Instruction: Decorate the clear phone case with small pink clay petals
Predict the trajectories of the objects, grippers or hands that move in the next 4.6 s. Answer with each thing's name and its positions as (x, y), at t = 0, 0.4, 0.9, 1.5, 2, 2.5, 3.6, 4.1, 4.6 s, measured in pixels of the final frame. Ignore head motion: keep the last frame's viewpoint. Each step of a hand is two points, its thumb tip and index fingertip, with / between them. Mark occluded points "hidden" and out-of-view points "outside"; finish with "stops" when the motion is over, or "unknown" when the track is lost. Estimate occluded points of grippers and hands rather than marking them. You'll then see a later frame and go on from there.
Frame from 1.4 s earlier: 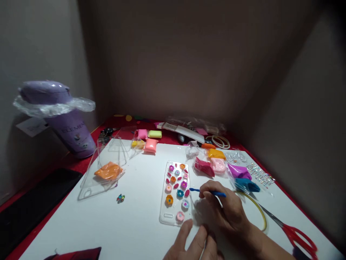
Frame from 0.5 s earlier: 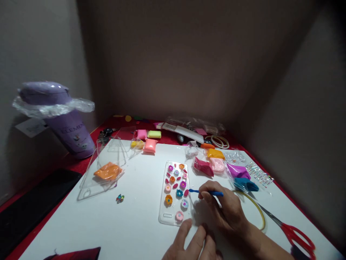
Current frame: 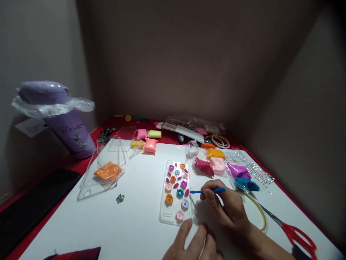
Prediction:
blue plastic sculpting tool: (208, 191) (208, 191) (208, 192) (207, 191) (207, 193) (206, 194) (218, 189) (219, 193) (221, 194)
left hand: (218, 254)/(215, 251) (218, 252)/(216, 251) (220, 255)/(216, 252) (219, 252)/(217, 250) (219, 255)/(216, 252) (219, 253)/(216, 250) outside/(221, 259) outside outside
right hand: (208, 192)/(203, 194) (207, 191)/(203, 193) (207, 192)/(203, 196) (206, 192)/(202, 194) (206, 193)/(202, 197) (205, 195)/(201, 197) (216, 187)/(213, 192) (216, 190)/(214, 197) (218, 193)/(216, 198)

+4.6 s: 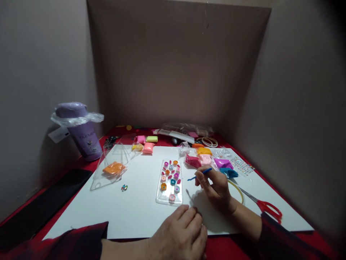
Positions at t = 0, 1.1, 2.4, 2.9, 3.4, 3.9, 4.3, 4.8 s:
blue plastic sculpting tool: (200, 174) (201, 180) (191, 166) (188, 170) (195, 164) (191, 161) (193, 171) (204, 191)
left hand: (210, 244)/(206, 228) (210, 252)/(207, 235) (203, 235)/(202, 233) (207, 237)/(205, 235) (209, 234)/(208, 233) (209, 233)/(208, 230) (211, 232)/(209, 226) (208, 237)/(206, 229)
right hand: (198, 173)/(197, 178) (195, 176)/(194, 181) (196, 173)/(194, 177) (198, 177)/(193, 178) (204, 176)/(199, 173) (199, 172)/(193, 169) (187, 180)/(191, 178) (195, 161)/(191, 154)

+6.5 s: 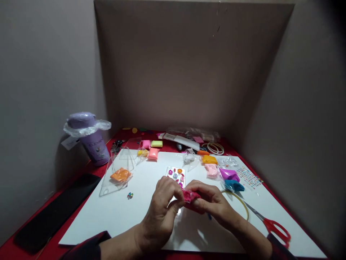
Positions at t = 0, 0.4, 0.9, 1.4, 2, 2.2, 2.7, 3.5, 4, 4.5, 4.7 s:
left hand: (181, 198)/(182, 207) (183, 195)/(186, 200) (186, 198)/(188, 193) (184, 197)/(188, 196) (182, 197)/(184, 202) (185, 198)/(188, 197) (184, 197)/(189, 196) (182, 195)/(188, 194) (183, 195)/(185, 198) (180, 195)/(191, 195) (180, 198)/(191, 197)
right hand: (192, 200)/(185, 196) (192, 198)/(187, 192) (191, 196)/(184, 188) (190, 198)/(182, 190) (190, 197)/(183, 194) (190, 196)/(183, 192) (190, 198)/(182, 191) (190, 195)/(183, 193) (192, 198)/(183, 190) (190, 196)/(183, 195) (190, 198)/(183, 198)

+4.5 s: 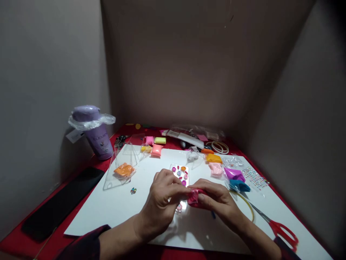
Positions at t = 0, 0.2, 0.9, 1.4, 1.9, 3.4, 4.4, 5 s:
packet of dark pink clay: (195, 197) (196, 200) (196, 200) (195, 194) (195, 195) (194, 192) (194, 193) (193, 189)
left hand: (186, 193)/(197, 193) (186, 195)/(197, 195) (188, 195)/(191, 197) (189, 194)/(191, 196) (187, 195)/(190, 197) (187, 188)/(187, 191) (186, 190)/(192, 190) (188, 185)/(184, 193)
right hand: (196, 194)/(189, 193) (196, 196)/(188, 196) (196, 196)/(188, 194) (198, 198)/(189, 189) (198, 198)/(189, 188) (197, 194)/(190, 185) stops

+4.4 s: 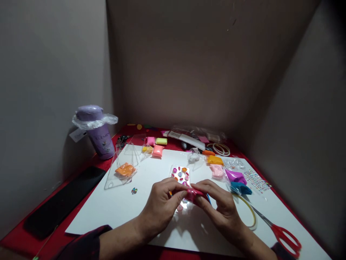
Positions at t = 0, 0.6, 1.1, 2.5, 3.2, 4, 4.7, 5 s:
packet of dark pink clay: (195, 194) (194, 190) hidden (208, 180) stops
small piece of dark pink clay: hidden hidden (183, 185) (190, 198) stops
left hand: (188, 190)/(194, 191) (189, 186)/(186, 193) (186, 182)/(181, 189) (194, 194)/(191, 203) (192, 192)/(188, 203) (191, 192)/(187, 204) (192, 191)/(186, 203) (193, 192)/(187, 206)

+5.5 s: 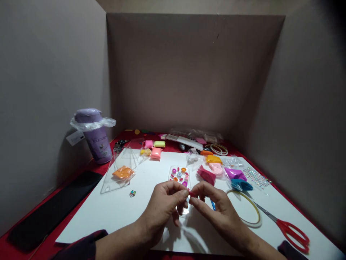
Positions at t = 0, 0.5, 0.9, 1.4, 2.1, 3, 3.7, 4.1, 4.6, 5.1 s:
left hand: (193, 190)/(188, 197) (194, 192)/(190, 200) (191, 190)/(191, 200) (193, 188)/(189, 198) (194, 189)/(190, 199) (196, 191)/(191, 201) (197, 194)/(191, 202) (197, 191)/(192, 204) (198, 193)/(191, 207) (198, 196)/(190, 203)
right hand: (192, 197)/(191, 199) (194, 195)/(192, 199) (195, 195)/(192, 197) (199, 193)/(198, 195) (199, 197)/(197, 200) (197, 198)/(194, 199) (197, 198)/(193, 199) (198, 198)/(194, 197) (198, 200)/(192, 201) (199, 201)/(192, 198)

